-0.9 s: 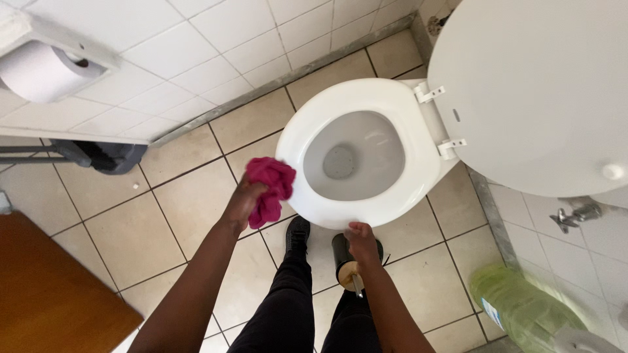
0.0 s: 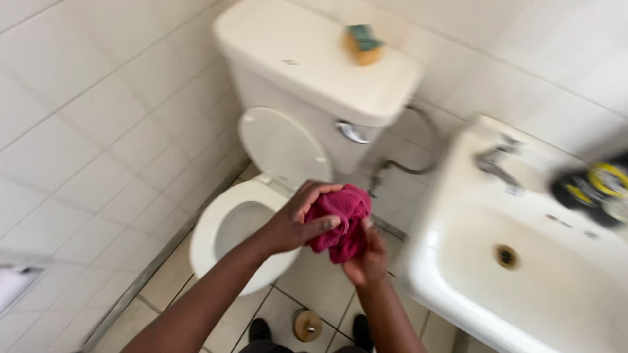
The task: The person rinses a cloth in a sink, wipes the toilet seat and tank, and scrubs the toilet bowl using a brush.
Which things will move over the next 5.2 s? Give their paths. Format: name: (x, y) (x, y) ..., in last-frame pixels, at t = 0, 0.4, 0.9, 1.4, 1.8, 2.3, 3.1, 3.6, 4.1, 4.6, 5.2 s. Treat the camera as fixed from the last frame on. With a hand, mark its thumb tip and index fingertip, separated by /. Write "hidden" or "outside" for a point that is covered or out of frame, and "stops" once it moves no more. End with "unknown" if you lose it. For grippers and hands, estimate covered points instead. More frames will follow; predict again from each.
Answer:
magenta cloth: (341, 221) (486, 229) (483, 233) (475, 227) (470, 226) (475, 227) (491, 233) (483, 231) (496, 230) (477, 226) (497, 235)
chrome cross tap handle: (510, 143) (510, 143) (494, 147) (493, 155) (493, 156) (500, 155) (533, 157) (533, 157) (533, 157) (527, 157) (495, 150)
left hand: (338, 220)/(340, 188) (501, 177)/(506, 149) (505, 154)/(493, 147) (511, 162)/(485, 153) (510, 164)/(481, 156) (504, 160)/(481, 155) (481, 221)/(471, 216) (487, 233)/(482, 216) (506, 230)/(495, 205) (508, 170)/(506, 153) (489, 164)/(491, 157)
right hand: (368, 221)/(351, 206) (524, 220)/(495, 206) (495, 221)/(487, 215) (501, 206)/(485, 205) (504, 204)/(486, 203) (500, 203)/(493, 197) (518, 212)/(505, 206) (506, 217)/(489, 211) (515, 220)/(478, 232) (481, 223)/(468, 218) (507, 243)/(486, 218)

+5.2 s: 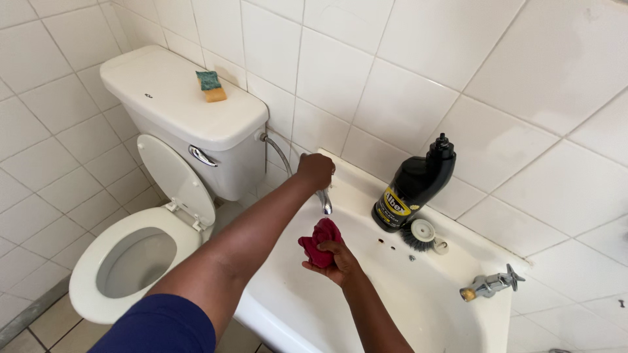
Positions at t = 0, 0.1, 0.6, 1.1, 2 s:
magenta cloth: (321, 243) (323, 244) (336, 249) (332, 283) (328, 260)
left hand: (326, 183)/(328, 177) (321, 180)/(324, 181) (307, 248)/(339, 244) (330, 261)/(335, 253) (320, 272)/(323, 246)
right hand: (318, 248)/(321, 230) (320, 251)/(323, 232) (328, 257)/(325, 244) (310, 275)/(315, 272) (328, 273)/(328, 241)

